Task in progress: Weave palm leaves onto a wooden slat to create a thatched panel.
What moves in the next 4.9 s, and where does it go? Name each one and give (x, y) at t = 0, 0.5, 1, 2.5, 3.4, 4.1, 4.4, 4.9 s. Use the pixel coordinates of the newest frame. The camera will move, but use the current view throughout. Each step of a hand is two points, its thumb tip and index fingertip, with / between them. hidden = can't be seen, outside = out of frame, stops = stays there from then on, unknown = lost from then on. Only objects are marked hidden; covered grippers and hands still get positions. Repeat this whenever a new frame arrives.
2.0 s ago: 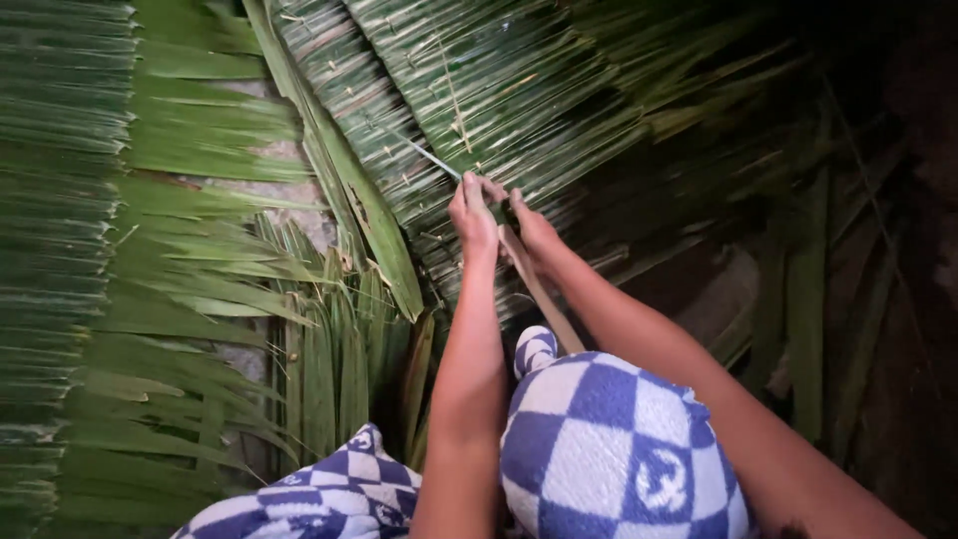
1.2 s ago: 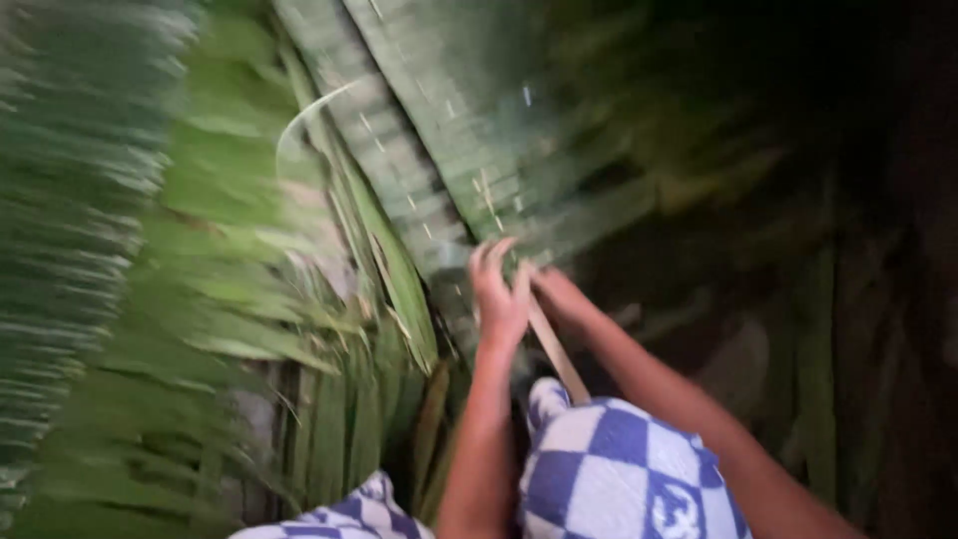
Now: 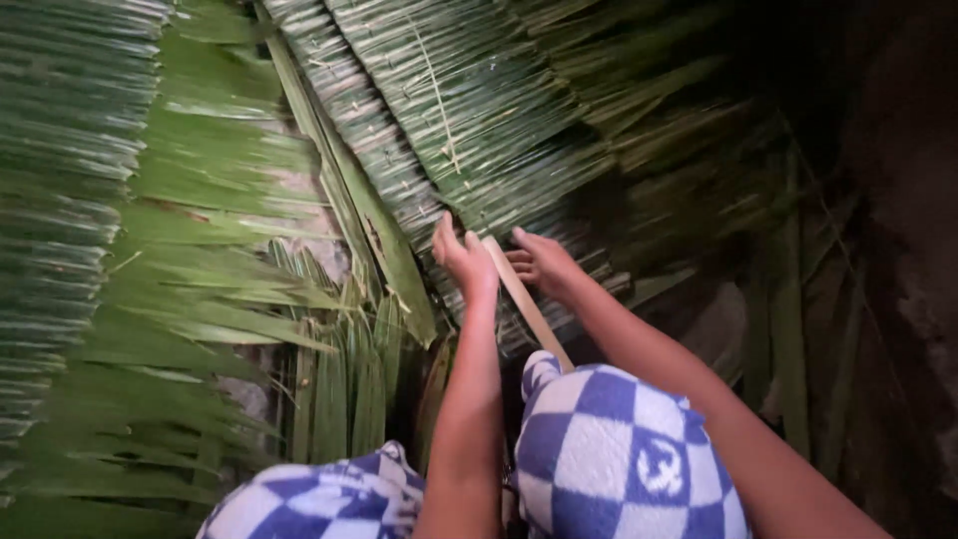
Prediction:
thatched palm panel on wooden slat: (472, 105) (487, 105) (493, 125) (502, 119) stops
bunch of green palm leaves: hidden hidden hidden (342, 501) (338, 446) (342, 443) (374, 476) (358, 464)
left hand: (469, 235)/(446, 212) (474, 189)/(494, 208) (489, 208)/(495, 222) outside outside outside outside outside
right hand: (513, 230)/(508, 236) (496, 214)/(484, 249) (486, 218)/(483, 243) outside outside outside/(329, 536) (361, 517)/(348, 470) outside/(323, 538)

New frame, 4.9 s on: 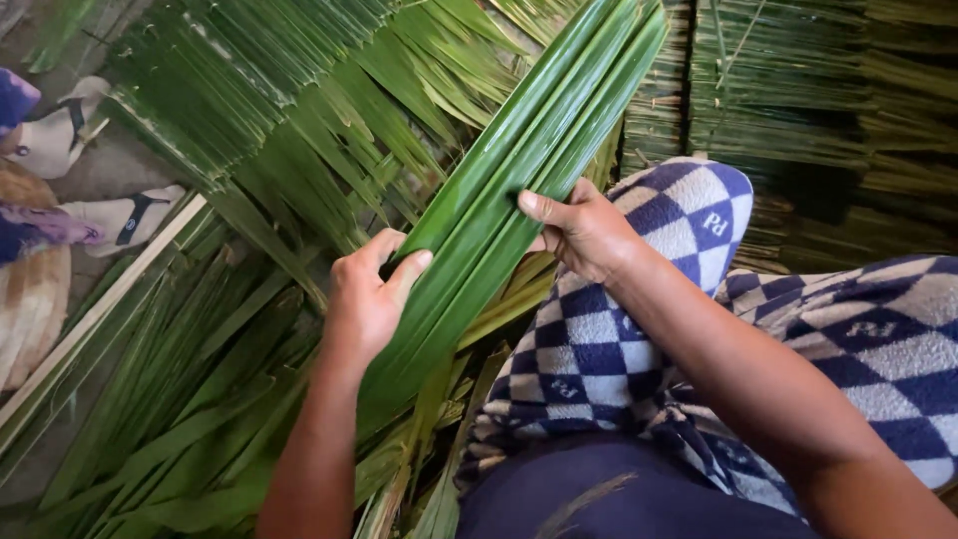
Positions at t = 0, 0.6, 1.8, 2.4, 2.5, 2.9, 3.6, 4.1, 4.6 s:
bunch of green palm leaves: (476, 240) (476, 219) (657, 218) (612, 223) (617, 221) (607, 214) (613, 210) (605, 215) (609, 194)
left hand: (421, 254)/(412, 254) (443, 253)/(434, 248) (721, 185)/(696, 160) (693, 172)/(671, 163) (695, 171)/(672, 161) (698, 162)/(670, 146) (704, 165)/(674, 149) (696, 165)/(673, 147) (748, 206)/(718, 154)
right hand: (518, 202)/(514, 185) (503, 200)/(512, 164) (810, 189)/(804, 201) (741, 199)/(740, 209) (746, 189)/(745, 200) (739, 186)/(737, 199) (721, 184)/(716, 194) (713, 191)/(711, 206) (738, 158)/(727, 193)

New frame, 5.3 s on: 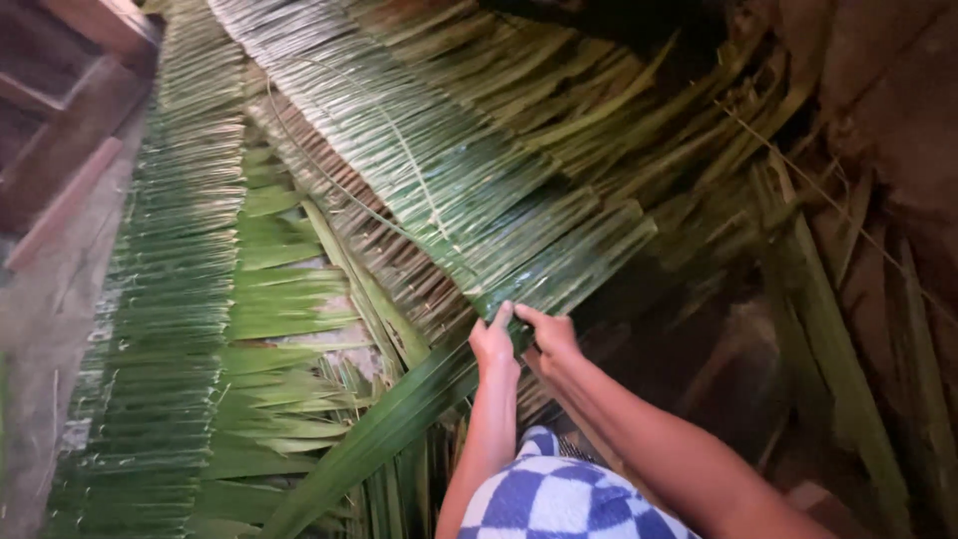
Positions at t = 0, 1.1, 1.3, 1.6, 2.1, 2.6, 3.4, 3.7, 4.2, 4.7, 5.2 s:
thatched palm panel on wooden slat: (419, 157) (452, 223) (458, 227) (460, 231) (462, 234) (467, 239) (464, 235) (466, 241) stops
bunch of green palm leaves: (501, 307) (557, 281) (563, 287) (557, 285) (561, 282) (558, 285) (561, 283) (550, 272) (549, 268) (553, 275) (546, 263)
left hand: (500, 298)/(481, 302) (495, 315)/(492, 311) (498, 312)/(495, 310) (491, 314)/(492, 318) (476, 316)/(484, 320) (492, 329)/(500, 332) (481, 325)/(491, 341) (478, 323)/(490, 338) (477, 322)/(486, 329) (497, 337)/(499, 346) (486, 327)/(491, 336)
right hand: (509, 301)/(517, 309) (655, 248)/(651, 230) (535, 340)/(539, 330) (517, 302)/(530, 308) (518, 311)/(532, 315) (524, 297)/(542, 313) (514, 304)/(528, 310) (506, 295)/(520, 299) (509, 297)/(520, 298) (514, 307)/(524, 310) (511, 307)/(518, 310)

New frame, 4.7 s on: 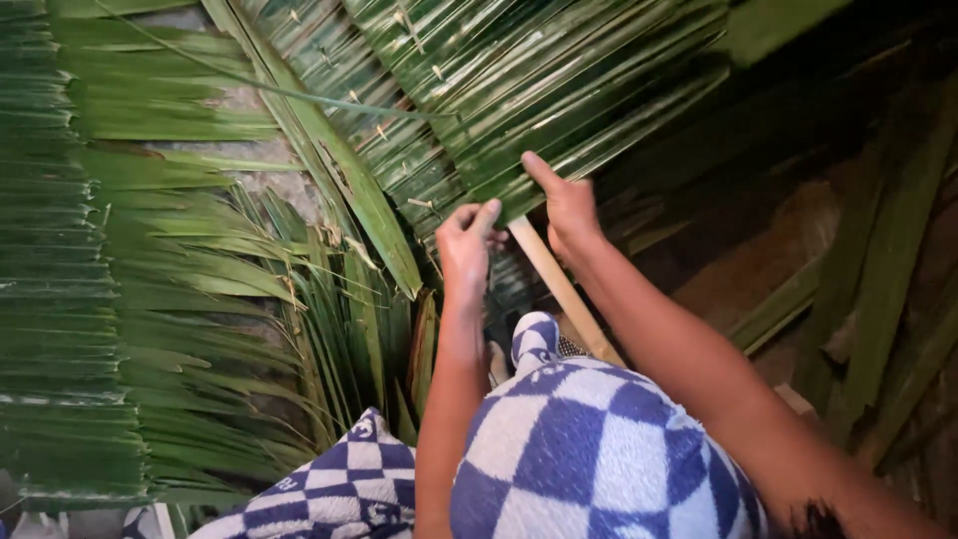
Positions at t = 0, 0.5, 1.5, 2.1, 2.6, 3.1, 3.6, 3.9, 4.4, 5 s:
thatched palm panel on wooden slat: (479, 45) (477, 46) (467, 29) (459, 26) (460, 25) (460, 32) (459, 23) (458, 21) (466, 29) (463, 11)
bunch of green palm leaves: (591, 112) (586, 90) (606, 111) (615, 114) (590, 84) (582, 88) (595, 88) (579, 80) (580, 87) (589, 79)
left hand: (493, 201)/(494, 211) (479, 187)/(483, 197) (487, 153)/(463, 153) (473, 150)/(458, 157) (472, 132)/(442, 137) (473, 187)/(485, 198) (459, 126)/(443, 135) (470, 136)/(458, 147) (478, 179)/(489, 202) (475, 113)/(433, 106)
right hand: (523, 160)/(535, 160) (517, 158)/(526, 159) (518, 155)/(540, 133) (514, 153)/(542, 128) (514, 128)/(535, 124) (508, 128)/(531, 126) (509, 123)/(536, 121) (507, 106)/(533, 119) (511, 121)/(528, 124) (516, 114)/(530, 120)

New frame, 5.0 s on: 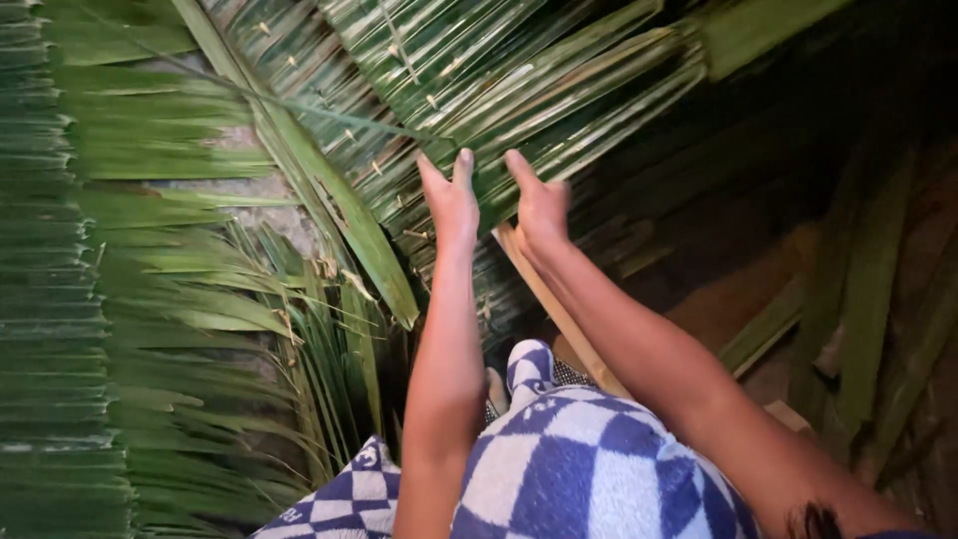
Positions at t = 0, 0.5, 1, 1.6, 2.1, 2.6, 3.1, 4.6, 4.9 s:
thatched palm panel on wooden slat: (457, 52) (458, 57) (464, 78) (451, 27) (448, 26) (449, 19) (456, 34) stops
thin green stitching strip: (284, 102) (284, 102) (284, 102) (284, 102) (284, 102) (284, 102) (318, 135) (438, 388) (481, 412)
left hand: (469, 145)/(428, 139) (466, 162)/(447, 167) (481, 226)/(487, 248) (481, 143)/(444, 140) (474, 144)/(427, 148) (456, 156)/(435, 156) (381, 62)/(385, 59) (467, 170)/(459, 170) (473, 162)/(462, 169)

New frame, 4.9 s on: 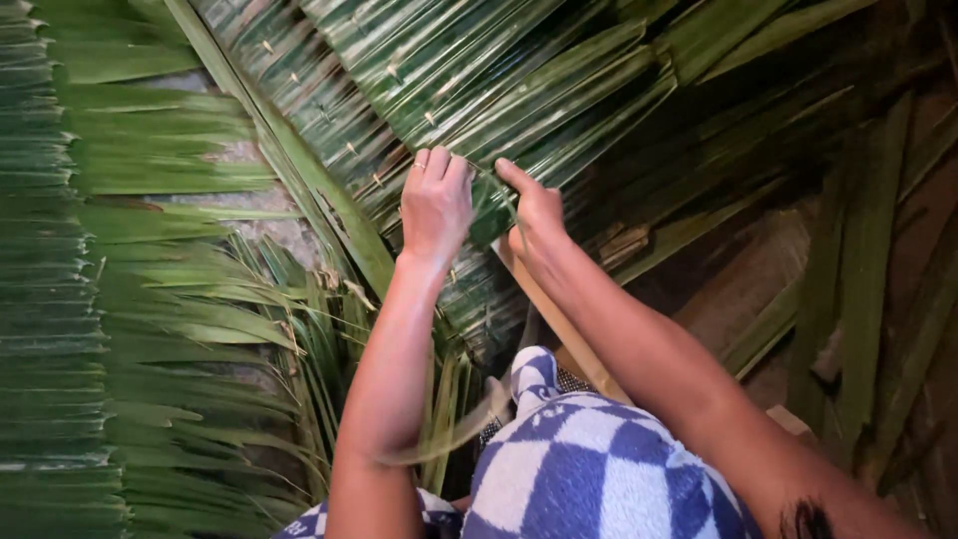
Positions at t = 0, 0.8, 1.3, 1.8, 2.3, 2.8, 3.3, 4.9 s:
thatched palm panel on wooden slat: (457, 52) (465, 49) (460, 54) (464, 56) (457, 52) (464, 55) (458, 31) outside
bunch of green palm leaves: (566, 123) (567, 113) (561, 109) (561, 108) (560, 103) (559, 110) (556, 116) (549, 119)
thin green stitching strip: (486, 404) (381, 320) (487, 358) (506, 332) (495, 326) (478, 320) (513, 354) hidden
left hand: (471, 170)/(460, 176) (463, 177)/(468, 168) (471, 181)/(473, 175) (477, 187)/(479, 193) (476, 192)/(482, 192) (467, 191)/(472, 185) (493, 190)/(490, 190) outside
right hand: (488, 157)/(508, 170) (489, 140)/(510, 152) (487, 141)/(501, 150) (490, 138)/(504, 151) (493, 138)/(506, 150) (493, 140)/(504, 151) (498, 147)/(507, 155) (481, 133)/(516, 150)

